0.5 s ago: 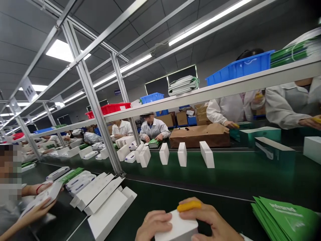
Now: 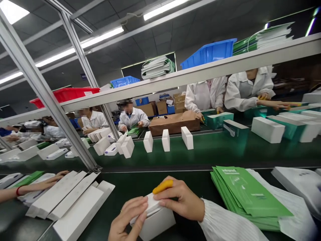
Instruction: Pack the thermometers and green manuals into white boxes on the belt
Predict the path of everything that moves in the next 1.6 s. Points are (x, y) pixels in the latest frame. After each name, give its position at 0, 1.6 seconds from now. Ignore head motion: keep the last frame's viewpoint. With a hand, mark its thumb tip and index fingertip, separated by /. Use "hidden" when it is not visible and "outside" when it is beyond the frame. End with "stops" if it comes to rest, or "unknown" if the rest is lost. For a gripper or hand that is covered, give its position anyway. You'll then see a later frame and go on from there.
closed white box: (154, 216) (165, 139)
left hand: (145, 213)/(146, 202) (174, 143)/(163, 137)
right hand: (160, 204)/(152, 198) outside/(298, 215)

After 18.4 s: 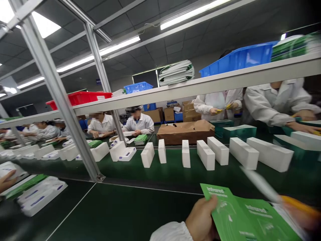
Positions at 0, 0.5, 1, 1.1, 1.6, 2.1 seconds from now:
green manual: (224, 213) (221, 214) (188, 211) (166, 210) (140, 200) (139, 202)
white paper leaflet: hidden (223, 205) (186, 211) (166, 211) (138, 201) (138, 203)
open white box with thermometer: (122, 153) (122, 153) (122, 153) (122, 153) (135, 153) (140, 154)
left hand: (220, 196)/(228, 201) (207, 185)/(221, 191) (185, 204)/(187, 204) (166, 202)/(168, 200) (133, 196)/(135, 195) (133, 197)/(135, 196)

